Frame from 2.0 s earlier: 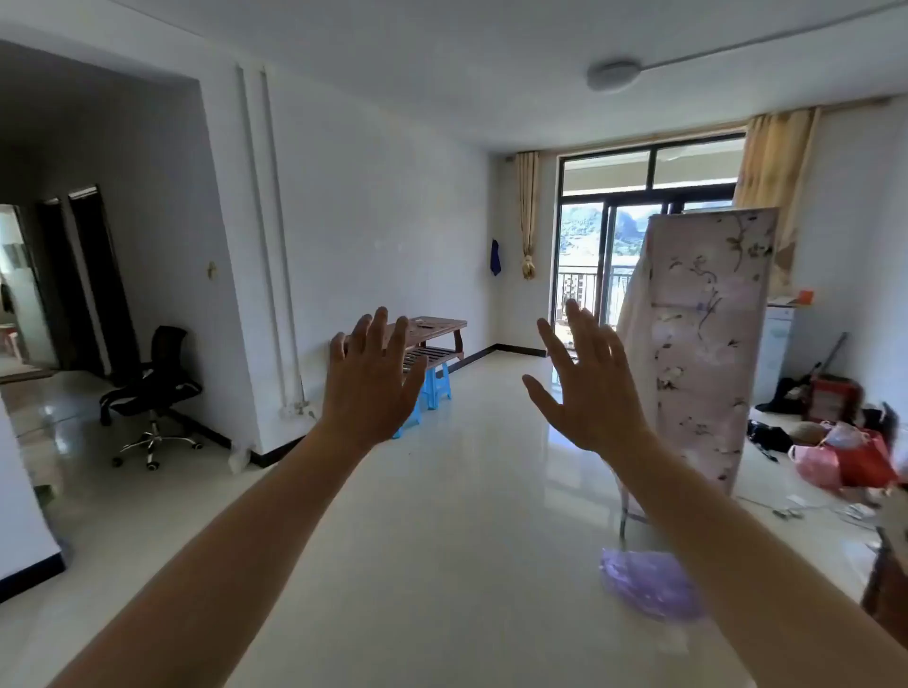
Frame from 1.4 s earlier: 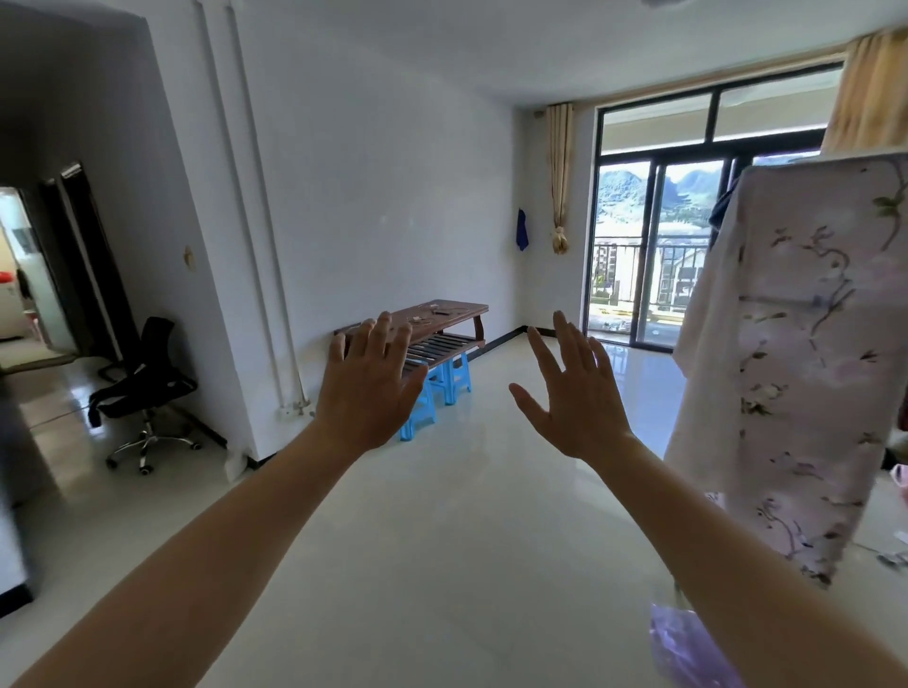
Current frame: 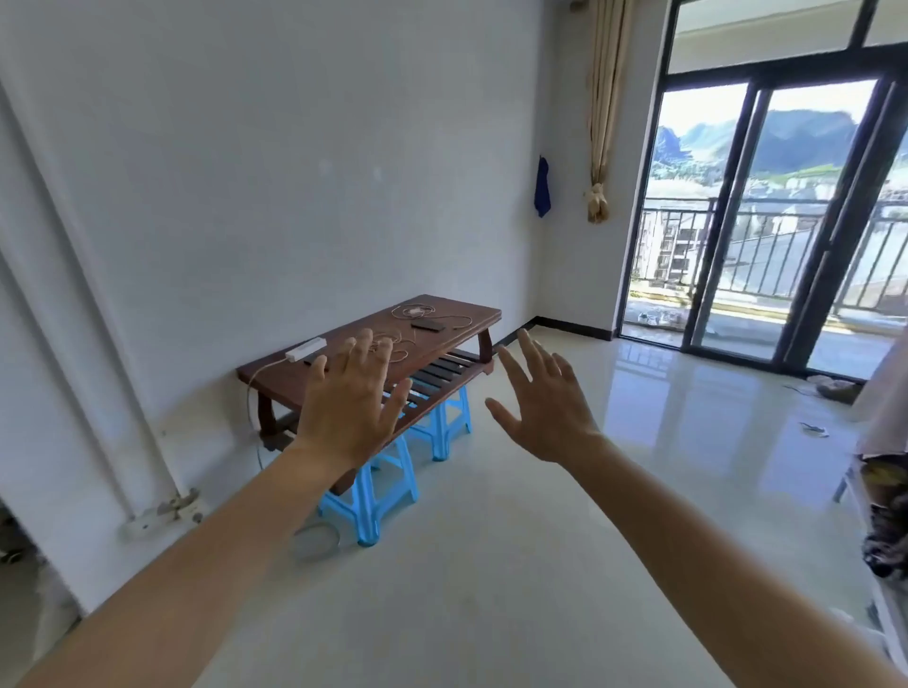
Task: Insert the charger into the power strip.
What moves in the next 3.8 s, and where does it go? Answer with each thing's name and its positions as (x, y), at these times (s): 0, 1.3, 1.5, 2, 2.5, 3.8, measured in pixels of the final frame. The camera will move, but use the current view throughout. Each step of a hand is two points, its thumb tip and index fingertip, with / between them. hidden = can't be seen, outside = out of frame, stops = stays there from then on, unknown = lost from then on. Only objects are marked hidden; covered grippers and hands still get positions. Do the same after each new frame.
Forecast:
white charger plug: hidden (383, 343) (383, 343) (383, 343) (346, 325) (303, 338)
white charging cable: (399, 349) (399, 349) (399, 349) (399, 349) (382, 345) (380, 340)
left hand: (405, 381)/(382, 347) (362, 299)/(348, 297) (353, 315)/(338, 318) (370, 356)/(360, 358) (340, 344)/(330, 348) (299, 362)/(289, 357)
right hand: (487, 400)/(505, 348) (390, 310)/(386, 299) (383, 322)/(377, 312) (386, 346)/(379, 341) (346, 326)/(345, 325) (308, 337)/(302, 338)

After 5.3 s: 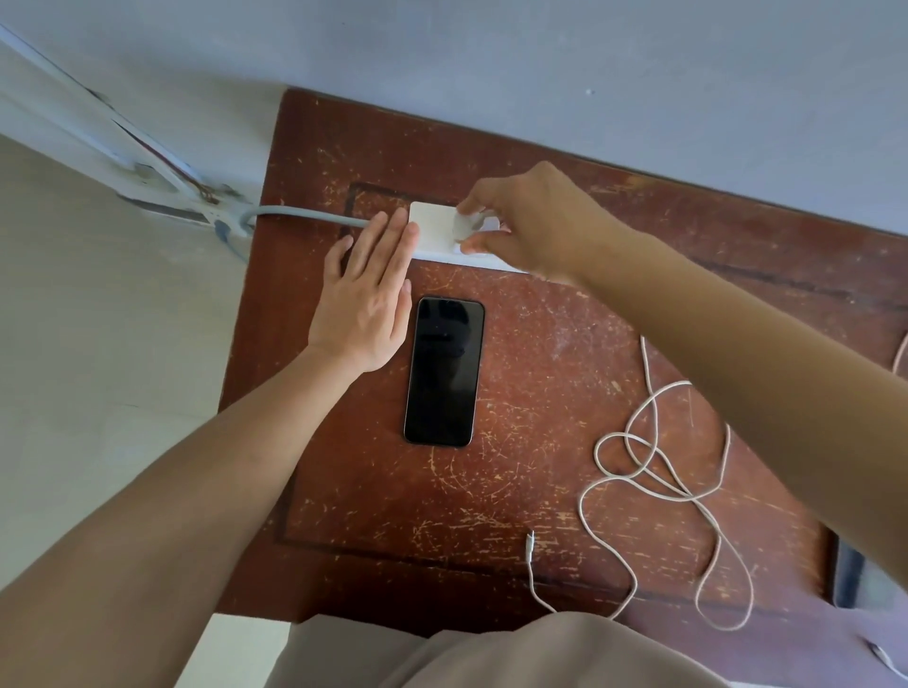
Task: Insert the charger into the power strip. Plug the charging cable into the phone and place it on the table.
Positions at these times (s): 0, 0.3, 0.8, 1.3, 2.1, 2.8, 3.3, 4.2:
white charging cable: (655, 471) (650, 469) (629, 462) (629, 462) (648, 463) (683, 489) (686, 473) (760, 561)
black smartphone: (444, 370) (444, 370) (444, 370) (451, 360) (465, 395) (547, 409) (537, 380) (560, 395)
left hand: (404, 279)/(406, 223) (404, 279)/(406, 224) (406, 313)/(397, 253) (497, 385)/(405, 329) (508, 392)/(422, 315) (480, 372)/(548, 366) (503, 336)/(572, 311) (525, 370)/(585, 311)
right hand: (462, 242)/(462, 214) (456, 248)/(463, 220) (526, 288)/(559, 201) (526, 526)/(563, 500) (572, 501)/(552, 505) (663, 508)/(626, 475) (719, 507)/(675, 521) (748, 611)/(707, 593)

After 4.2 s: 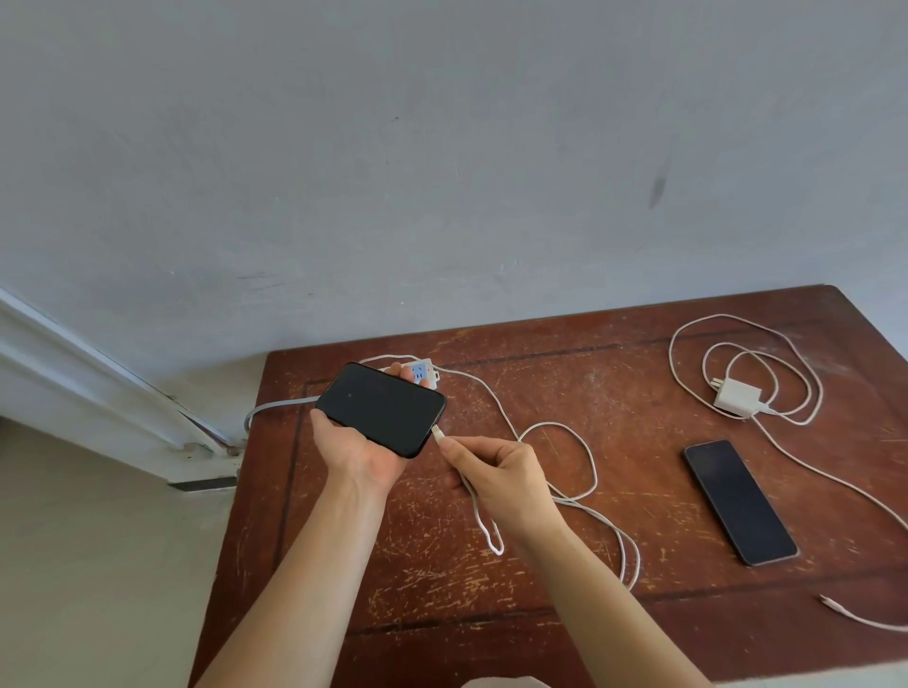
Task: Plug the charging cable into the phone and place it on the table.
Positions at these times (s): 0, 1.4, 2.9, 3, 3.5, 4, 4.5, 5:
white charging cable: (556, 482) (567, 495) (565, 490) (566, 491) (564, 492) (549, 487) (527, 484) (523, 485)
black smartphone: (382, 409) (380, 395) (406, 403) (409, 402) (417, 399) (408, 415) (381, 470) (373, 477)
left hand: (340, 385)/(377, 366) (329, 362)/(393, 355) (370, 397)/(403, 376) (376, 396)/(405, 376) (387, 404)/(405, 388) (381, 421)/(397, 406) (357, 474)/(370, 466) (347, 478)/(357, 480)
right hand: (444, 440)/(433, 445) (453, 441)/(444, 453) (455, 438)/(441, 444) (455, 440)/(440, 444) (459, 438)/(445, 443) (453, 452)/(441, 459) (469, 526)/(479, 507) (476, 529)/(470, 517)

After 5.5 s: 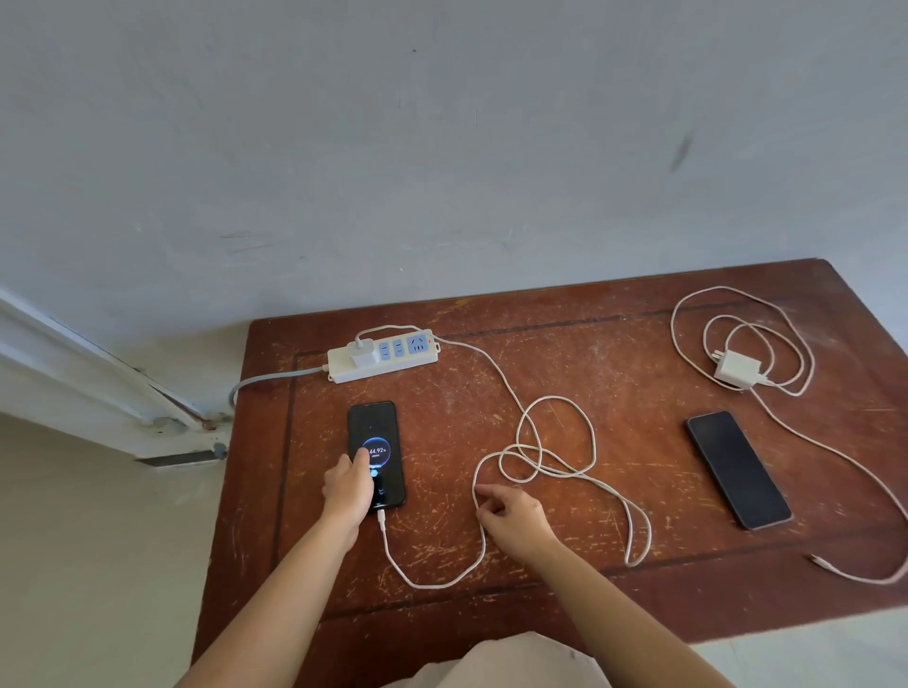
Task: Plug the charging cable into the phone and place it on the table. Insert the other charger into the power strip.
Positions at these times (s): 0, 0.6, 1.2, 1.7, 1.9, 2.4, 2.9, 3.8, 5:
larger white charger plug: (738, 369) (738, 369) (738, 369) (734, 370) (731, 375) (661, 305) (491, 339) (425, 341) (419, 344)
white charging cable: (760, 394) (760, 394) (760, 394) (760, 394) (786, 346) (801, 362) (744, 359) (710, 359) (716, 363)
left hand: (359, 449)/(351, 455) (471, 432)/(457, 403) (663, 435)/(641, 402) (659, 454)/(640, 424) (661, 448)/(640, 425) (571, 395)/(547, 371) (420, 404)/(400, 380) (421, 403)/(399, 369) (434, 417)/(422, 386)
right hand: (486, 507)/(476, 485) (583, 487)/(601, 461) (750, 456)/(778, 430) (733, 392)/(732, 359) (738, 390)/(738, 361) (660, 324)/(679, 281) (499, 359)/(499, 319) (434, 345)/(416, 323) (425, 354)/(401, 332)

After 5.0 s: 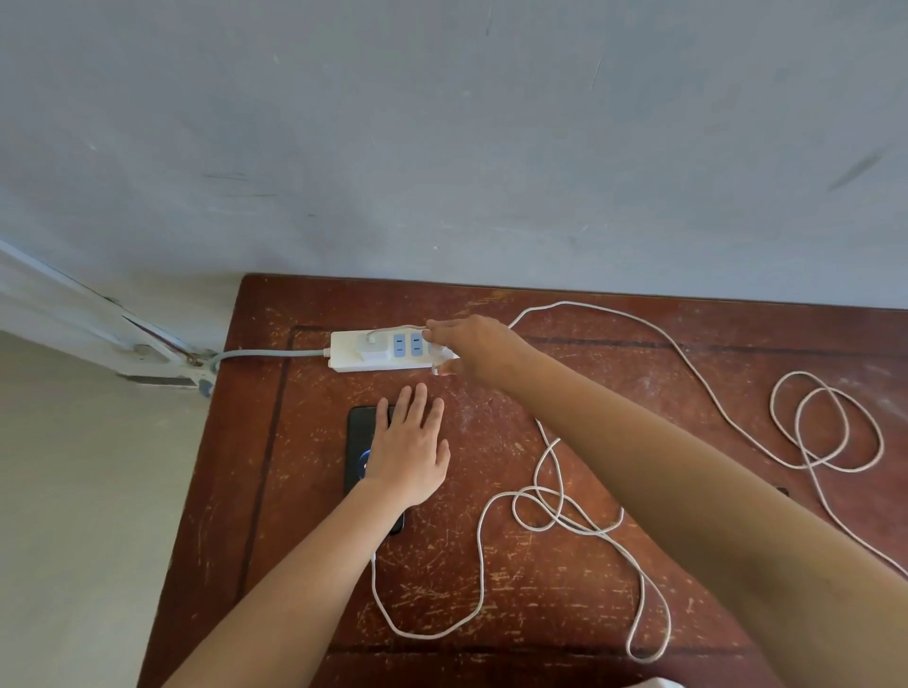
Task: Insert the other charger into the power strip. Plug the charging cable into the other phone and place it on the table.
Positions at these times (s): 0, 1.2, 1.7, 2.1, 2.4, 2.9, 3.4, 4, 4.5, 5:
white charging cable: (809, 454) (807, 461) (807, 461) (807, 461) (807, 461) (807, 461) (852, 476) (872, 491) (884, 499) (890, 501)
dark smartphone in case: (784, 554) (784, 554) (800, 559) (830, 565) (821, 565) (740, 522) (755, 484) (769, 482) (807, 501) (810, 498)
left hand: (446, 435)/(437, 393) (657, 588)/(655, 554) (749, 553)/(688, 560) (893, 531)/(805, 528) (898, 548)/(801, 534) (758, 462)/(778, 505) (729, 445)/(808, 456) (777, 452)/(813, 439) (808, 460)/(888, 475) (819, 457)/(889, 470)
right hand: (448, 365)/(423, 329) (764, 625)/(839, 611) (796, 609)/(841, 566) (891, 653)/(852, 574) (902, 678)/(857, 590) (868, 683)/(849, 659) outside outside outside outside

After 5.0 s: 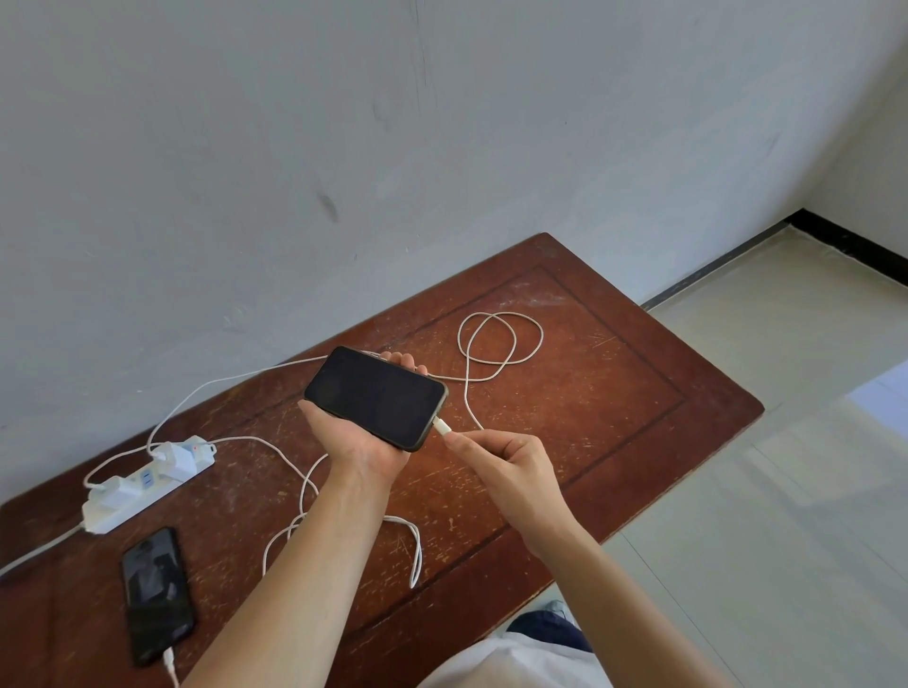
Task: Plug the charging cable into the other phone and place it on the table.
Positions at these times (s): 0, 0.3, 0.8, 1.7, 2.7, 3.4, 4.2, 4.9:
white charging cable: (472, 366) (471, 365) (469, 362) (469, 365) (466, 369) (470, 369) (491, 373) (485, 367)
dark smartphone in case: (376, 397) (378, 391) (385, 385) (407, 393) (425, 400) (424, 426) (479, 422) (481, 423)
left hand: (330, 373)/(382, 354) (331, 361)/(388, 348) (327, 351)/(404, 349) (346, 354)/(418, 353) (387, 392)/(416, 381) (393, 421)/(408, 416) (459, 416)/(463, 420) (452, 433)/(435, 422)
right hand: (450, 430)/(441, 441) (446, 420)/(441, 439) (443, 420)/(437, 442) (477, 405)/(455, 428) (483, 431)/(469, 436) (490, 494)/(519, 498) (593, 435)/(590, 432) (569, 396)/(580, 384)

